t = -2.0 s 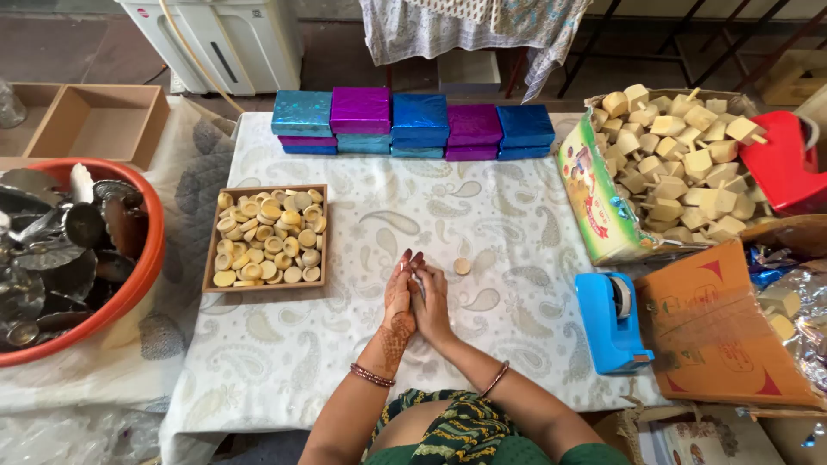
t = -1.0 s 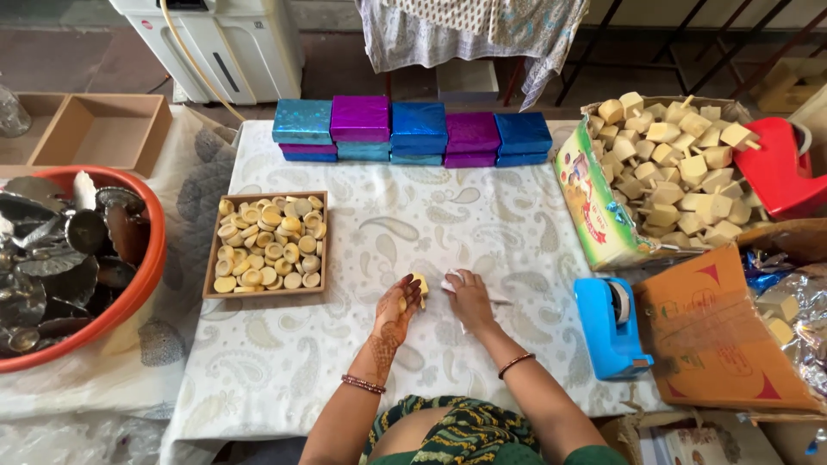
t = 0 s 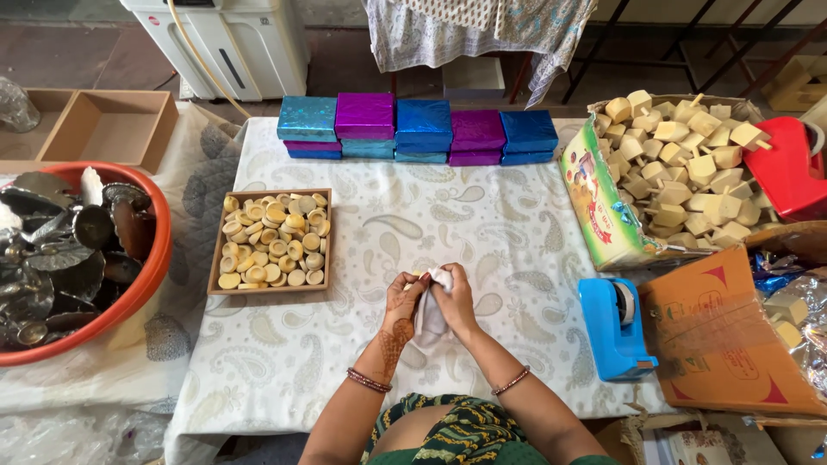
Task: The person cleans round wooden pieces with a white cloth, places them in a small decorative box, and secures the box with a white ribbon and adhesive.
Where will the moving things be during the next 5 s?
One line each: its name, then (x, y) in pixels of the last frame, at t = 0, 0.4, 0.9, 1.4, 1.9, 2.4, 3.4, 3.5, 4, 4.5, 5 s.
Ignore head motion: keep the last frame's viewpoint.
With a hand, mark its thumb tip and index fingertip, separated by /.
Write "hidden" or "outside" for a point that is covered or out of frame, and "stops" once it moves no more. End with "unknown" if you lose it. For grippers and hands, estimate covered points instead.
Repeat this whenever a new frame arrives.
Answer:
white cloth: (432, 310) (432, 309) (429, 289) (431, 264) (405, 293) (412, 279) (409, 281) (409, 280) (412, 289) (407, 280) (414, 260)
left hand: (425, 276)/(418, 280) (429, 274)/(421, 278) (424, 273)/(416, 280) (423, 282)/(429, 266) (394, 266)/(402, 248) (404, 267)/(414, 247) (388, 260)/(413, 250) (390, 262)/(416, 252) (386, 261)/(420, 250) (385, 261)/(415, 252) (411, 274)/(419, 267)
right hand: (434, 282)/(441, 271) (433, 284)/(437, 277) (438, 293)/(429, 283) (426, 273)/(429, 251) (407, 302)/(401, 274) (424, 298)/(413, 284) (418, 303)/(409, 284) (418, 300)/(410, 281) (418, 295)/(410, 279) (414, 302)/(402, 289) (418, 283)/(414, 261)

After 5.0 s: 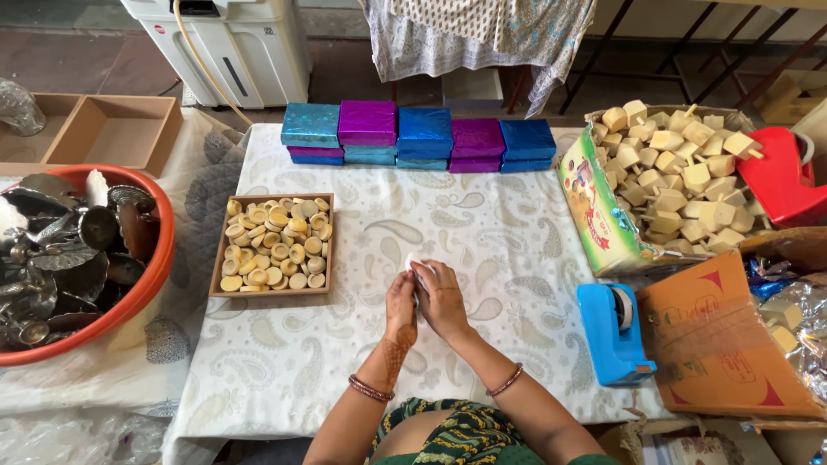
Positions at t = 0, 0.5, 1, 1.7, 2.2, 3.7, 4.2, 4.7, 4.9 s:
white cloth: (413, 264) (413, 276) (400, 281) (403, 292) (398, 265) (415, 295) (408, 274) (412, 286) (410, 289)
left hand: (410, 278)/(418, 272) (384, 265)/(410, 259) (373, 269)/(401, 260) (381, 260)/(390, 247) (394, 269)/(407, 262) (409, 274)/(417, 267) (395, 267)/(407, 259) (401, 274)/(412, 262) (403, 271)/(408, 258)
right hand: (418, 286)/(413, 264) (419, 289)/(416, 273) (409, 304)/(400, 291) (413, 305)/(407, 289) (409, 290)/(409, 261) (423, 294)/(416, 275) (410, 303)/(406, 277) (419, 302)/(414, 281) (417, 308)/(413, 284)

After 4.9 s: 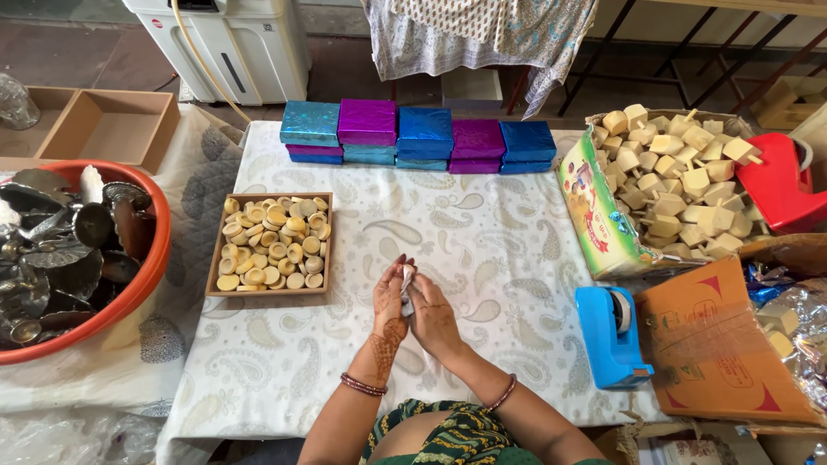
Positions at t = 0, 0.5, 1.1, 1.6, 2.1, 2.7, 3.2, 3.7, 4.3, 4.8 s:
white cloth: (407, 287) (412, 285) (435, 327) (429, 303) (412, 306) (402, 284) (420, 289) (429, 323) (417, 293) (414, 300)
bunch of wooden spinning tops: hidden hidden (422, 295) (406, 297) (415, 287) (420, 285) (401, 288) (399, 285) (399, 279) (395, 277)
left hand: (400, 269)/(405, 256) (410, 281)/(420, 273) (407, 273)/(420, 270) (414, 312)/(398, 275) (413, 314)/(391, 269) (399, 313)/(384, 271) (400, 304)/(390, 281) (416, 301)/(400, 285) (407, 307)/(403, 291) (412, 314)/(395, 285)
right hand: (414, 306)/(410, 282) (420, 286)/(420, 258) (443, 307)/(437, 282) (435, 291)/(426, 275) (425, 316)/(411, 308) (399, 310)/(395, 281) (433, 304)/(415, 294) (430, 307)/(415, 290) (422, 309)/(409, 286) (427, 315)/(409, 302)

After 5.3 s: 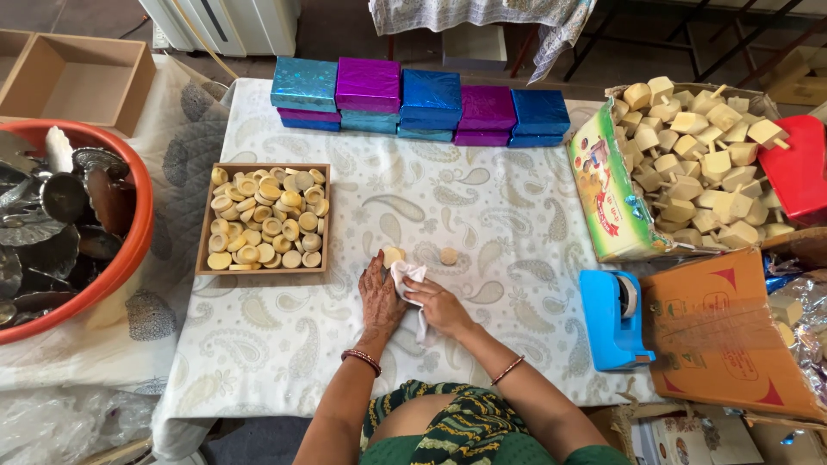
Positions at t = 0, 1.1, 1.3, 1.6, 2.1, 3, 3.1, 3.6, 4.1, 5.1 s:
white cloth: (410, 284) (398, 275) (417, 294) (416, 302) (420, 297) (401, 276) (399, 276) (402, 280) (403, 270) (400, 276)
bunch of wooden spinning tops: (393, 258) (395, 266) (396, 268) (397, 269) (402, 264) hidden hidden hidden (399, 281) hidden
left hand: (409, 295)/(394, 265) (405, 287)/(388, 258) (414, 302)/(388, 255) (413, 294)/(380, 256) (409, 297)/(389, 258) (409, 290)/(386, 254) (404, 289)/(383, 256) (397, 282)/(390, 255) (405, 298)/(391, 254) (397, 289)/(395, 258)
right hand: (427, 300)/(406, 296) (413, 302)/(395, 283) (429, 286)/(418, 284) (411, 272)/(405, 266) (421, 290)/(403, 284) (405, 274)/(390, 259) (406, 281)/(392, 269) (405, 277)/(394, 265) (415, 272)/(398, 259) (393, 316)/(394, 282)

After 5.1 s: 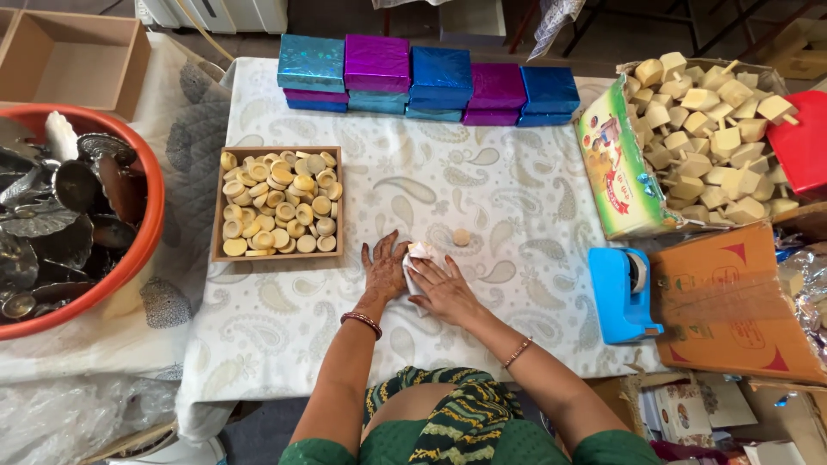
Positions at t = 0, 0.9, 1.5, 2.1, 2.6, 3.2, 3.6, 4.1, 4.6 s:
white cloth: (416, 261) (420, 262) (424, 276) (428, 272) (454, 261) (440, 259) (439, 266) (439, 266) (423, 256)
bunch of wooden spinning tops: hidden hidden (413, 253) (418, 255) (424, 256) (419, 252) (427, 257) (427, 256) (416, 270)
left hand: (410, 273)/(407, 242) (402, 277)/(405, 241) (417, 280)/(407, 242) (421, 285)/(405, 242) (435, 275)/(427, 239) (406, 244)/(427, 238) (418, 248)/(437, 251) (418, 247)/(431, 250) (413, 245)/(426, 249)
right hand: (410, 300)/(410, 267) (408, 275)/(410, 240) (420, 302)/(415, 265) (434, 290)/(420, 276) (455, 272)/(446, 258) (450, 242)/(445, 233) (440, 233)/(440, 229) (448, 231)/(445, 231) (416, 272)/(415, 249)

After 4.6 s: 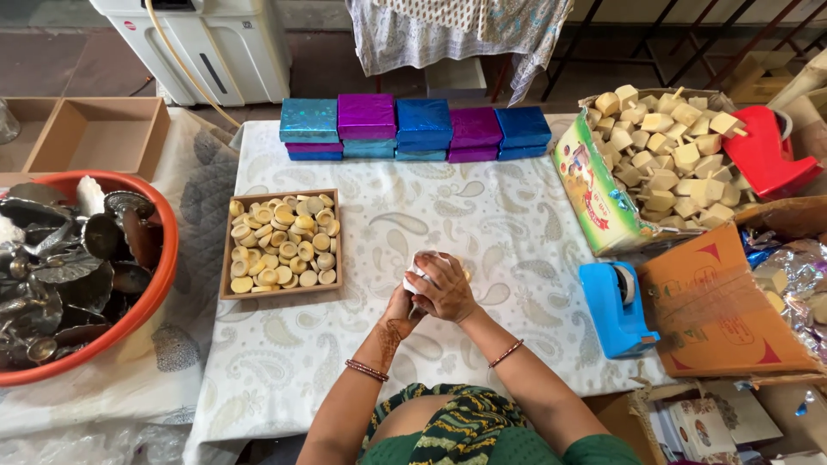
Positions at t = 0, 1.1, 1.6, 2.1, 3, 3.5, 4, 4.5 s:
white cloth: (415, 276) (417, 273) (459, 291) (446, 272) (406, 261) (436, 256) (435, 245) (429, 267)
bunch of wooden spinning tops: (415, 297) hidden (444, 287) (435, 267) (432, 270) (430, 272) (431, 272) (406, 254)
left hand: (410, 273)/(423, 277) (421, 282)/(402, 230) (453, 303)/(437, 249) (443, 279)/(435, 244) (401, 255)/(418, 246) (420, 255)/(431, 246) (434, 259)/(435, 248) (409, 244)/(406, 235)
right hand: (410, 292)/(407, 269) (418, 267)/(416, 254) (430, 244)/(412, 252) (461, 242)/(437, 234) (417, 259)/(416, 249) (445, 243)/(435, 240) (452, 239)/(431, 237) (432, 274)/(423, 263)

